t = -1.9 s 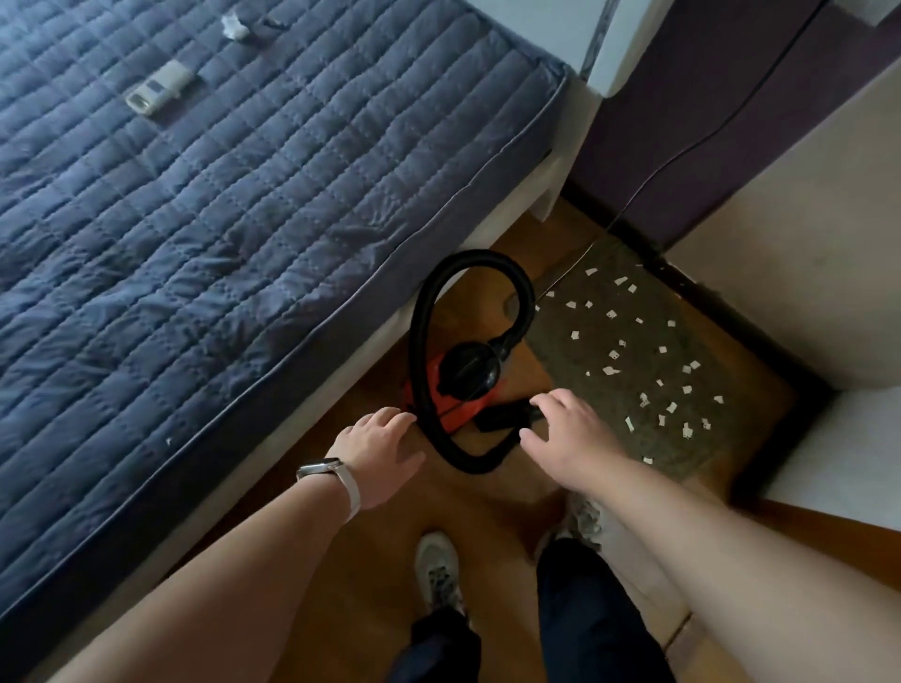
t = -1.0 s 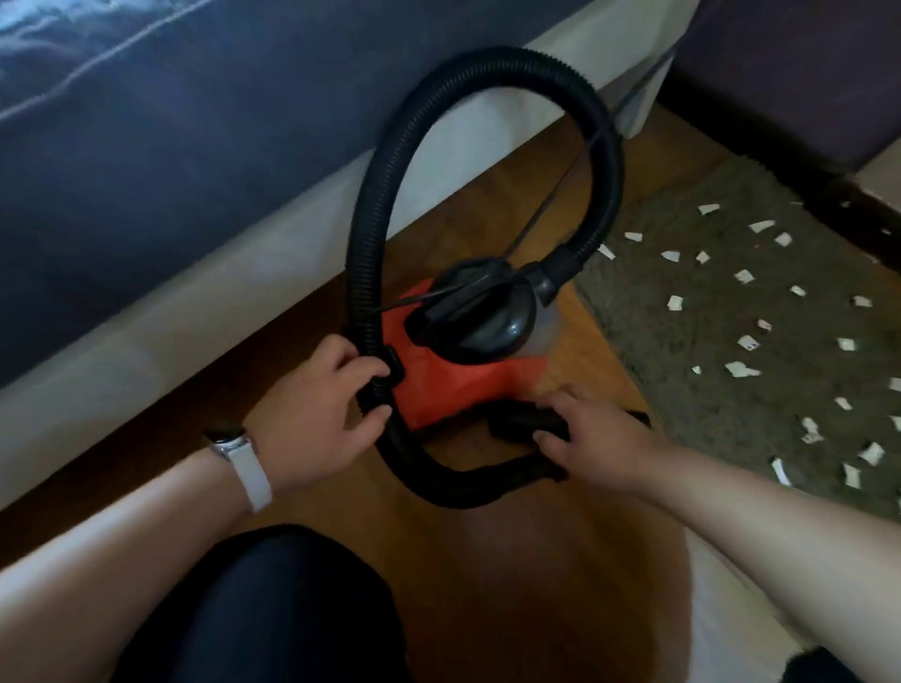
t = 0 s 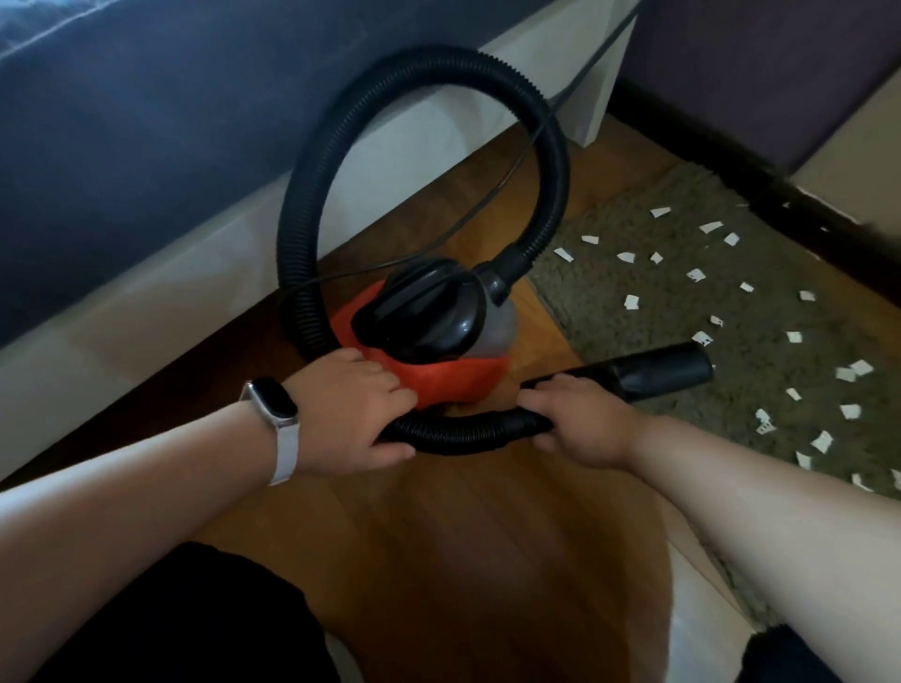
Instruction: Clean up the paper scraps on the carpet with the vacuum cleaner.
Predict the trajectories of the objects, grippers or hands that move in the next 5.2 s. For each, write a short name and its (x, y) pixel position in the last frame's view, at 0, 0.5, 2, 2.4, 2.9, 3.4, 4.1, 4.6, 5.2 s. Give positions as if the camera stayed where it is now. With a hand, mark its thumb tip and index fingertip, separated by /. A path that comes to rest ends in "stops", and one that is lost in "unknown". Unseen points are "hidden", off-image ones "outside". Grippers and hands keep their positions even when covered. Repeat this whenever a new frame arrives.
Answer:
red and black vacuum cleaner body: (422, 338) (422, 338) (422, 338) (473, 367) (450, 353) (455, 375) (466, 345) stops
black vacuum hose with floor nozzle: (458, 434) (561, 416) (732, 481) (741, 512) (677, 479) (674, 428) (633, 459) (746, 561) (701, 526)
left hand: (419, 450)/(402, 419) (562, 445)/(526, 431) (731, 508)/(663, 462) (768, 540)/(670, 481) (653, 379)/(614, 351) (533, 306)/(500, 309) (588, 392)/(507, 345) (781, 495)/(668, 439) (641, 487)/(586, 410)
right hand: (526, 440)/(525, 424) (608, 403)/(593, 381) (743, 371)/(756, 349) (758, 375)/(771, 362) (808, 371)/(818, 365) (798, 373)/(809, 366) (693, 359)/(694, 349) (671, 361)/(684, 355) (680, 378)/(692, 369)

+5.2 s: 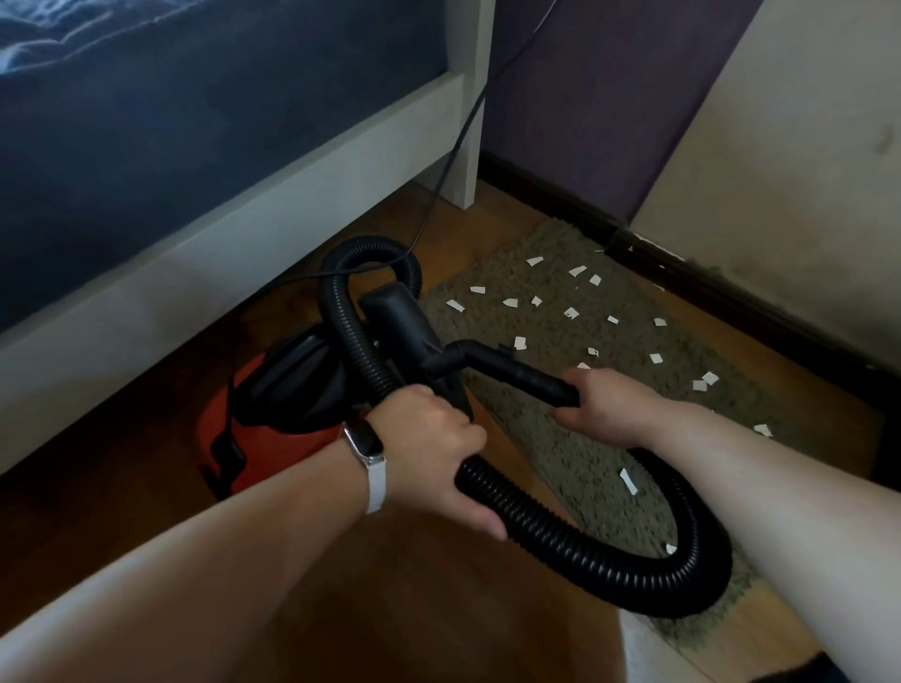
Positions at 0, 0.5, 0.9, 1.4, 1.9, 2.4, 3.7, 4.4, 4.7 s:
red and black vacuum cleaner body: (289, 415) (289, 415) (217, 408) (189, 458) (189, 458) (189, 458) (189, 458) (466, 390) (517, 380)
black vacuum hose with floor nozzle: (570, 552) (567, 506) (521, 482) (501, 503) (484, 461) (473, 454) (490, 459) (603, 411) (609, 403)
left hand: (508, 525)/(459, 456) (490, 485)/(451, 445) (448, 474)/(413, 410) (421, 497)/(387, 428) (292, 422)/(274, 323) (232, 466)/(244, 375) (298, 426)/(289, 310) (553, 378)/(484, 338) (562, 362)/(516, 342)
right hand: (550, 411)/(560, 401) (547, 403)/(557, 395) (531, 395)/(536, 392) (525, 396)/(536, 387) (515, 388)/(530, 387) (508, 386)/(523, 381) (522, 396)/(535, 394) (623, 366)/(631, 351) (646, 349)/(651, 341)

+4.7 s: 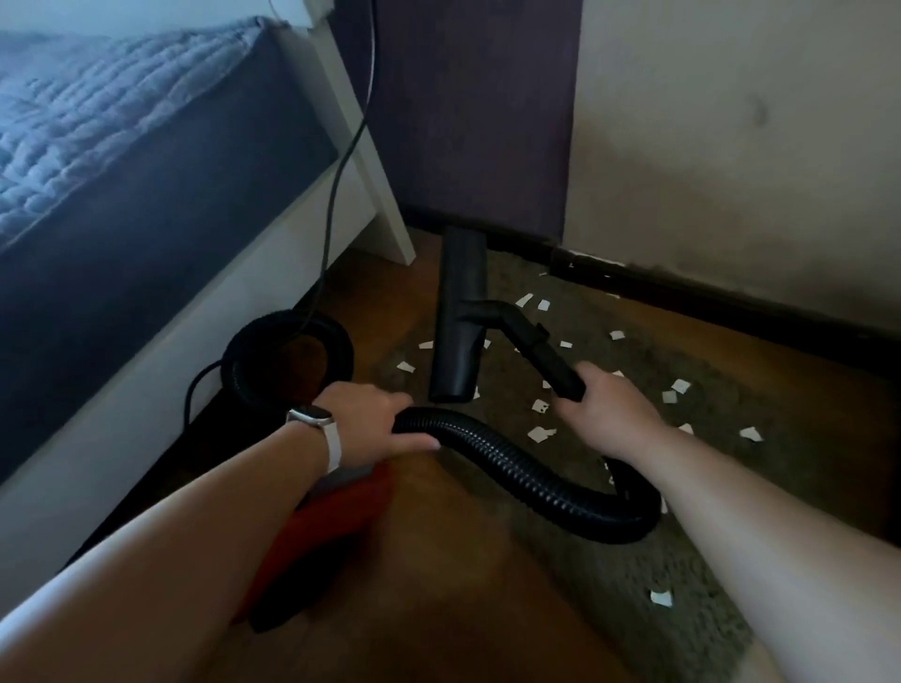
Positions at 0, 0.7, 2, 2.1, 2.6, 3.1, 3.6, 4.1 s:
red and black vacuum cleaner body: (321, 514) (295, 471) (272, 452) stops
black vacuum hose with floor nozzle: (514, 470) (507, 514) (475, 459) (476, 463) (476, 483) (492, 456) (499, 403) (507, 414)
left hand: (442, 444)/(407, 426) (460, 513)/(459, 488) (426, 444)/(431, 421) (426, 448)/(432, 424) (433, 468)/(433, 446) (468, 454)/(440, 441) (473, 404)/(448, 405) (480, 412)/(461, 408)
right hand: (552, 399)/(560, 386) (527, 383)/(538, 375) (486, 388)/(495, 384) (491, 396)/(504, 392) (506, 409)/(517, 398) (513, 383)/(519, 375) (534, 329)/(545, 322) (562, 345)/(573, 336)

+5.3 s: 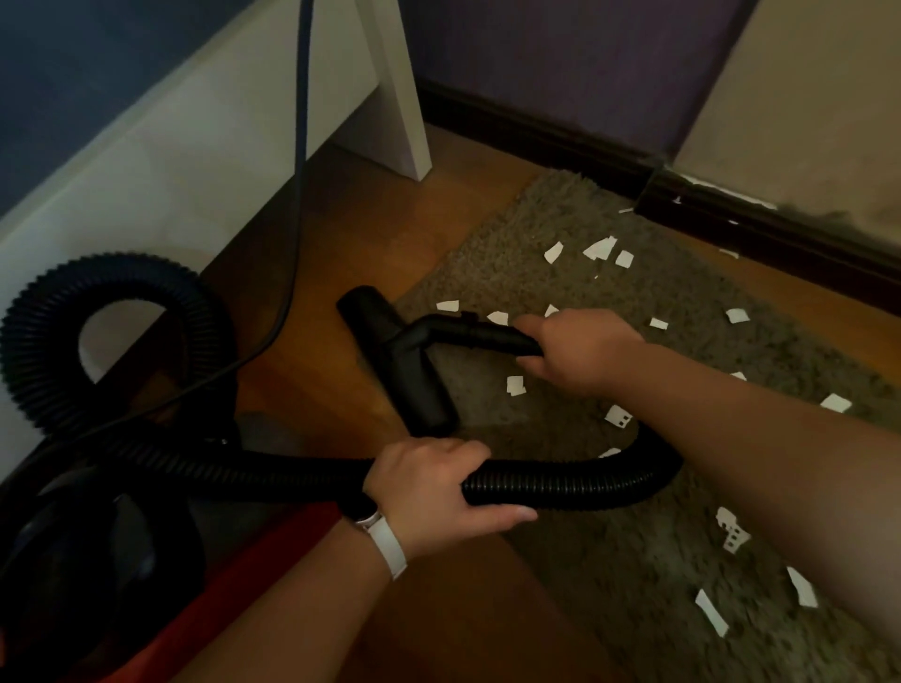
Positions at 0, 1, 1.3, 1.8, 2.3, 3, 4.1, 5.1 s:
black vacuum hose with floor nozzle: (542, 484) (569, 483) (566, 475) (575, 475) (616, 486) (606, 505) (668, 562) (663, 528)
left hand: (531, 502)/(489, 472) (554, 506)/(506, 468) (550, 499)/(503, 463) (555, 497)/(507, 459) (595, 498)/(540, 463) (594, 526)/(534, 483) (660, 605)/(598, 517) (658, 567)/(588, 499)
right hand: (517, 350)/(513, 324) (599, 342)/(600, 326) (609, 320)/(613, 302) (658, 342)/(666, 323) (700, 360)/(710, 349) (667, 379)/(670, 358) (741, 433)/(740, 409) (722, 378)/(717, 362)

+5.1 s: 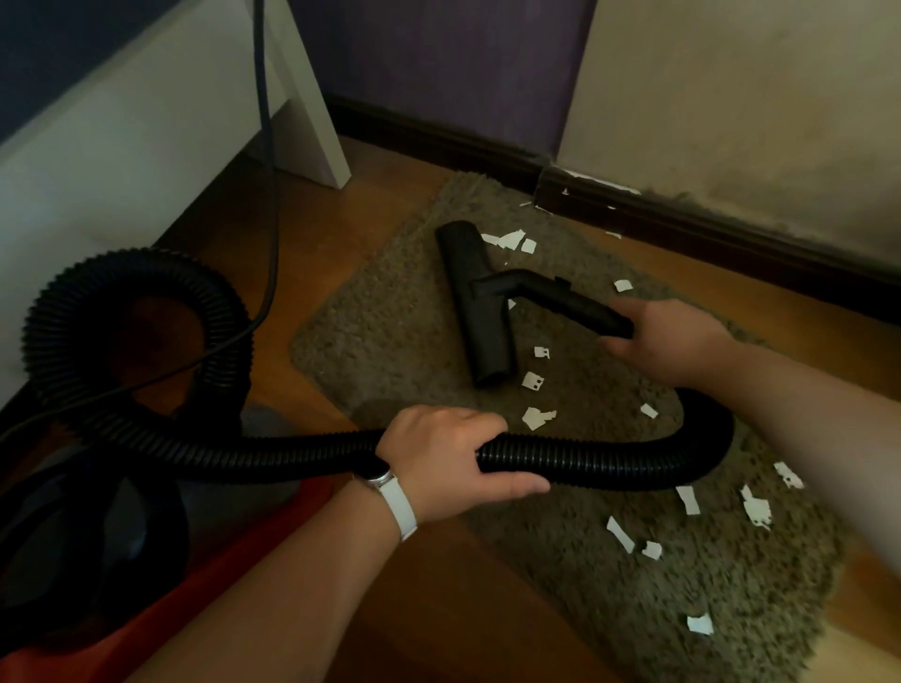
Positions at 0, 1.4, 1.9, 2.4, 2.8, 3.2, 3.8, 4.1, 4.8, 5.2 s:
black vacuum hose with floor nozzle: (563, 459) (507, 429) (505, 451) (508, 446) (504, 428) (501, 422) (521, 435) (529, 453) (539, 469) (518, 461)
small green shaggy rug: (584, 415) (566, 461) (584, 452) stops
left hand: (546, 478)/(498, 443) (489, 436)/(452, 421) (484, 459)/(446, 431) (491, 453)/(446, 429) (485, 440)/(443, 423) (484, 431)/(445, 415) (502, 445)/(467, 415) (514, 463)/(474, 421) (523, 474)/(476, 438) (505, 473)/(454, 446)
right hand: (604, 332)/(600, 320) (541, 316)/(545, 305) (553, 335)/(558, 327) (565, 333)/(566, 319) (561, 297)/(562, 286) (573, 303)/(574, 293) (613, 339)/(620, 336) (630, 369)/(635, 369) (596, 381)/(593, 368) (523, 332)/(526, 321)

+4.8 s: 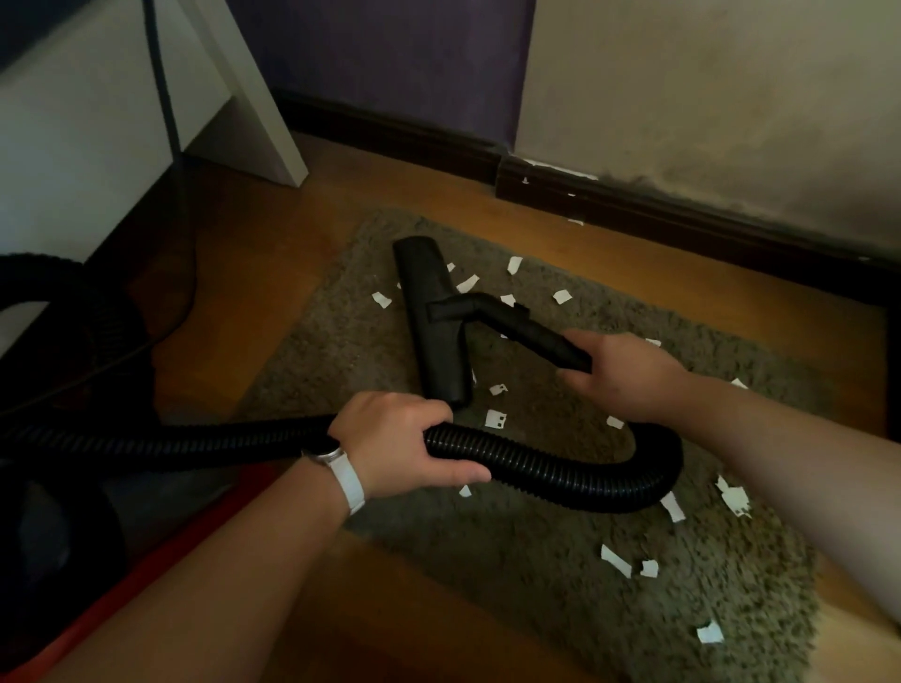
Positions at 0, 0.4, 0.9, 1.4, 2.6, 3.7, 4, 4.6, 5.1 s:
black vacuum hose with floor nozzle: (507, 460) (485, 454) (471, 435) (509, 454) (541, 427) (552, 443) (539, 429) (540, 427) (538, 436)
left hand: (487, 467)/(442, 434) (468, 468)/(419, 444) (452, 451)/(401, 435) (488, 466)/(441, 438) (532, 436)/(484, 420) (543, 455)/(493, 433) (529, 451)/(484, 426) (527, 448)/(485, 420) (524, 452)/(480, 429)
right hand: (561, 369)/(558, 356) (486, 324)/(490, 312) (490, 315)/(496, 295) (532, 342)/(542, 331) (565, 294)/(574, 277) (614, 320)/(618, 307) (574, 282)/(585, 277) (605, 296)/(616, 289) (594, 307)/(600, 300)

